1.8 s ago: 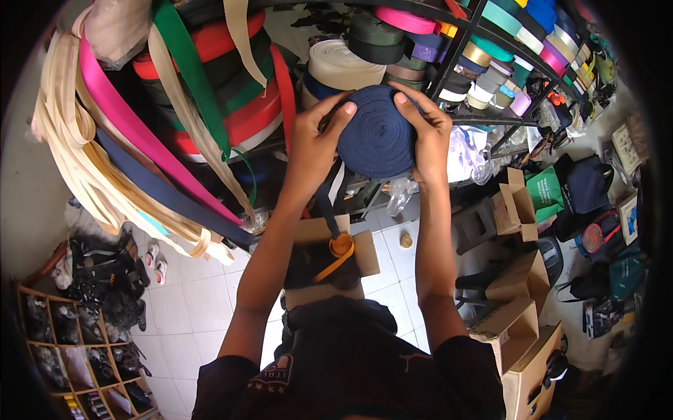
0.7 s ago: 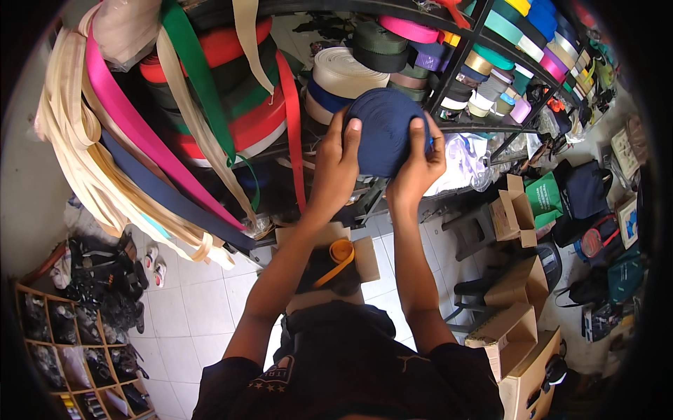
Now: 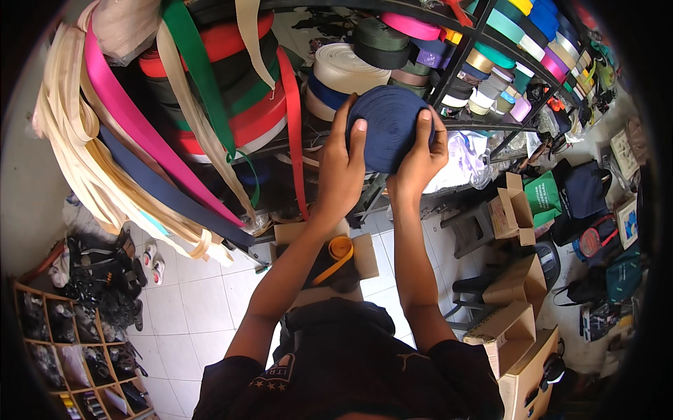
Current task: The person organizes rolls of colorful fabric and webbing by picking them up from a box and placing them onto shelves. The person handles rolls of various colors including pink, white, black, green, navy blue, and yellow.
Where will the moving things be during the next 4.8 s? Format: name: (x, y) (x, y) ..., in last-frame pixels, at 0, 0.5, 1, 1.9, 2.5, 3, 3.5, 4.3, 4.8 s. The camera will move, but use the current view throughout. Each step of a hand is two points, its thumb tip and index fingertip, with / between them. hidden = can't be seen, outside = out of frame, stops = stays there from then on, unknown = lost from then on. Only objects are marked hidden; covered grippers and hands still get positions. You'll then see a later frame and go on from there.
navy blue webbing roll: (388, 129) (384, 125) (375, 125) (338, 60) (344, 69) (339, 55) hidden hidden hidden
left hand: (361, 118)/(355, 103) (355, 113)/(351, 100) (334, 112)/(332, 106) (343, 94)/(299, 56) (319, 72)/(312, 53) (303, 37)/(312, 36) (290, 47)/(300, 48) (313, 247)/(310, 244) (344, 249)/(338, 255)
right hand: (421, 114)/(425, 108) (409, 109)/(416, 98) (404, 110)/(406, 99) (343, 82)/(376, 58) (355, 99)/(386, 72) (328, 80)/(378, 63) (320, 90)/(350, 72) (380, 261)/(383, 253) (365, 293)/(367, 285)

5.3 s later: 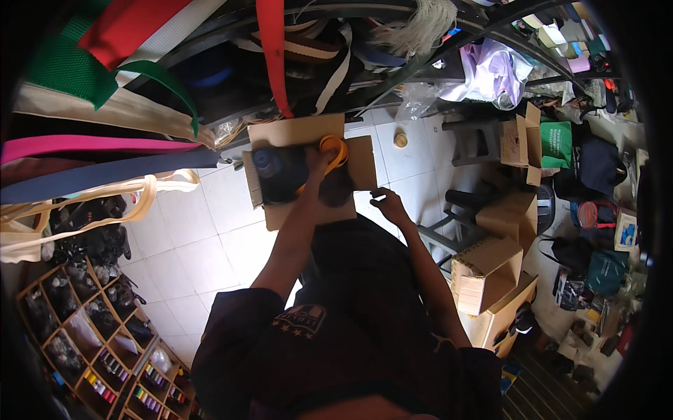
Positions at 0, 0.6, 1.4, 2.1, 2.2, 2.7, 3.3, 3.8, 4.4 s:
yellow webbing roll: (333, 150) (316, 160) (320, 139) (338, 129) (340, 140) (333, 119) (336, 124) (352, 127) (337, 127)
left hand: (334, 149)/(321, 145) (317, 160)/(312, 141) (317, 135)/(308, 114) (325, 121)/(306, 107) (331, 118)/(314, 100) (333, 110)/(325, 108) (335, 99)/(333, 105) (328, 118)/(333, 121) (338, 113)/(328, 112)
right hand: (370, 201)/(372, 194) (328, 162)/(324, 141) (344, 139)/(339, 122) (357, 123)/(359, 99) (361, 124)/(356, 103) (357, 118)/(361, 101) (362, 113)/(358, 101) (370, 115)/(365, 100) (364, 124)/(367, 108)

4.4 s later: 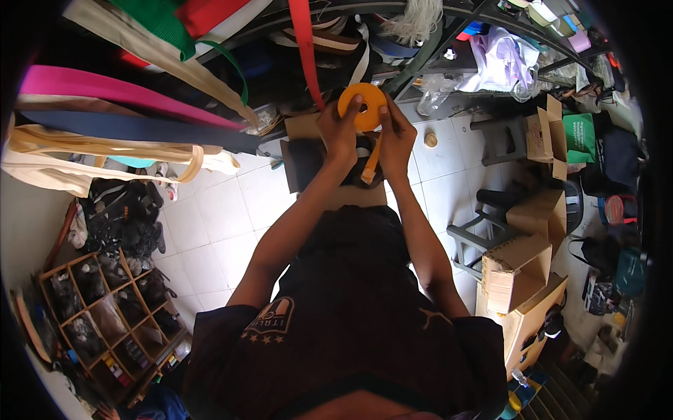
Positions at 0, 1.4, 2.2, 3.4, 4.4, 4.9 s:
yellow webbing roll: (362, 107) (384, 69) outside hidden hidden hidden
navy blue ribbed webbing roll: hidden hidden (340, 164) (340, 164) (340, 164) (354, 166)
left hand: (363, 98)/(355, 99) (367, 58)/(364, 60) unknown
right hand: (385, 106)/(388, 93) (415, 81)/(421, 59) unknown

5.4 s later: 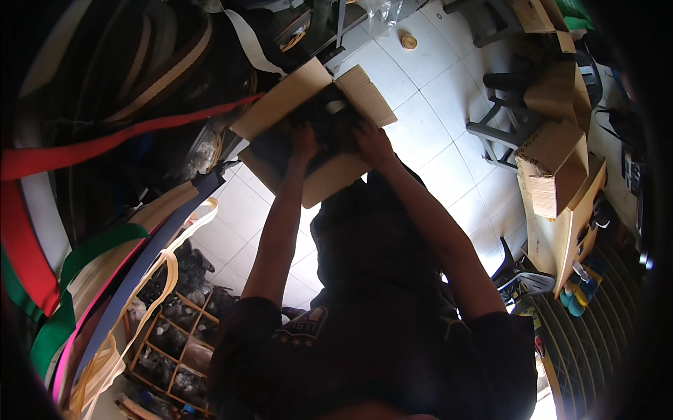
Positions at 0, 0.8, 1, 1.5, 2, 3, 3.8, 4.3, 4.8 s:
navy blue ribbed webbing roll: (327, 134) (307, 138) (301, 134) (297, 138) (310, 113) (292, 184) (288, 139) (285, 227) hidden
left hand: (323, 147)/(309, 122) (304, 134)/(287, 115) (299, 124)/(283, 106) (282, 101)/(268, 77) (296, 79)/(288, 63) (265, 73)/(278, 50) (246, 43)/(259, 19) (218, 45)/outside unknown
right hand: (362, 146)/(354, 130) (329, 133)/(326, 101) (320, 125)/(315, 88) (328, 77)/(321, 50) (337, 25)/(339, 19) (300, 30)/(305, 33) (311, 6)/outside outside unknown

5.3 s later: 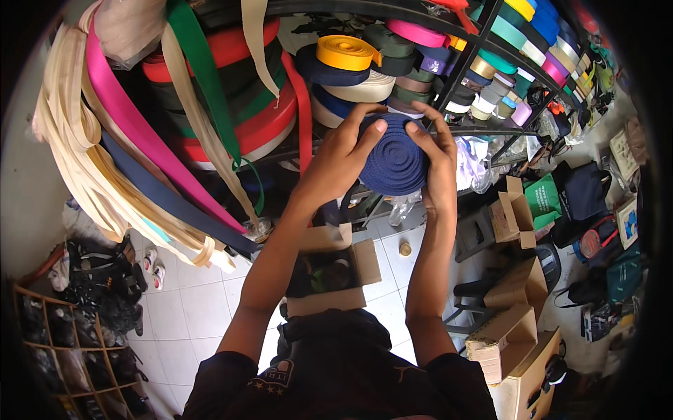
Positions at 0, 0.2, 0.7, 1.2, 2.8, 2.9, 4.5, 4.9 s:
navy blue ribbed webbing roll: (395, 154) (405, 128) (387, 126) (391, 118) (348, 37) (347, 40) hidden hidden
left hand: (384, 123)/(381, 110) (383, 117)/(369, 94) (363, 98)/(357, 89) (379, 113)/(364, 85) (307, 23)/(311, 30) (304, 25)/(308, 33) (327, 189)/(329, 183) (318, 282)/(324, 268)
right hand: (413, 124)/(416, 112) (430, 117)/(432, 108) (394, 175)/(423, 94) (398, 120)/(423, 99) (336, 52)/(383, 36) (336, 53)/(385, 34) (400, 152)/(424, 147) (391, 293)/(398, 286)

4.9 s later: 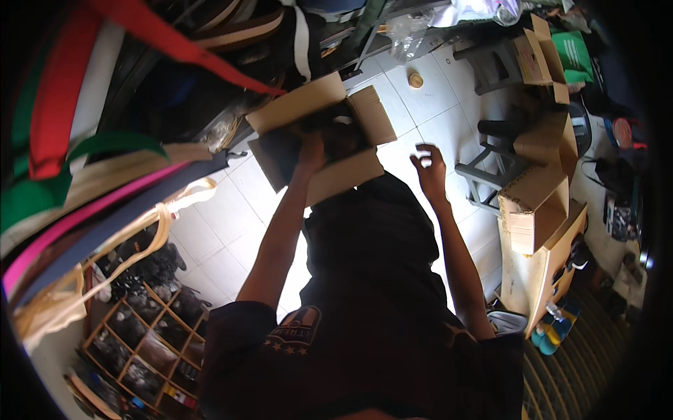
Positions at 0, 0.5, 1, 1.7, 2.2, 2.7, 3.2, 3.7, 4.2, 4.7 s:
lime green webbing roll: (317, 156) (320, 151) (322, 148) (323, 126) (337, 130) (341, 123) (354, 131) (349, 140) (352, 134) (347, 125)
left hand: (320, 149)/(322, 131) (318, 148)/(315, 139) (320, 150)/(313, 143) (313, 134)/(298, 119) (315, 111)/(318, 98) (292, 111)/(314, 105) (309, 112)/(308, 105) (316, 106)/(329, 110) (327, 101)/(341, 111) (322, 98)/(330, 104)
right hand: (412, 157)/(420, 147) (438, 195)/(443, 188) (396, 167)/(395, 158) (337, 131)/(338, 103) (341, 123)/(334, 102) (345, 118)/(352, 98) (355, 125)/(352, 108) (340, 139)/(357, 109) (354, 142)/(357, 111) (350, 137)/(365, 106)

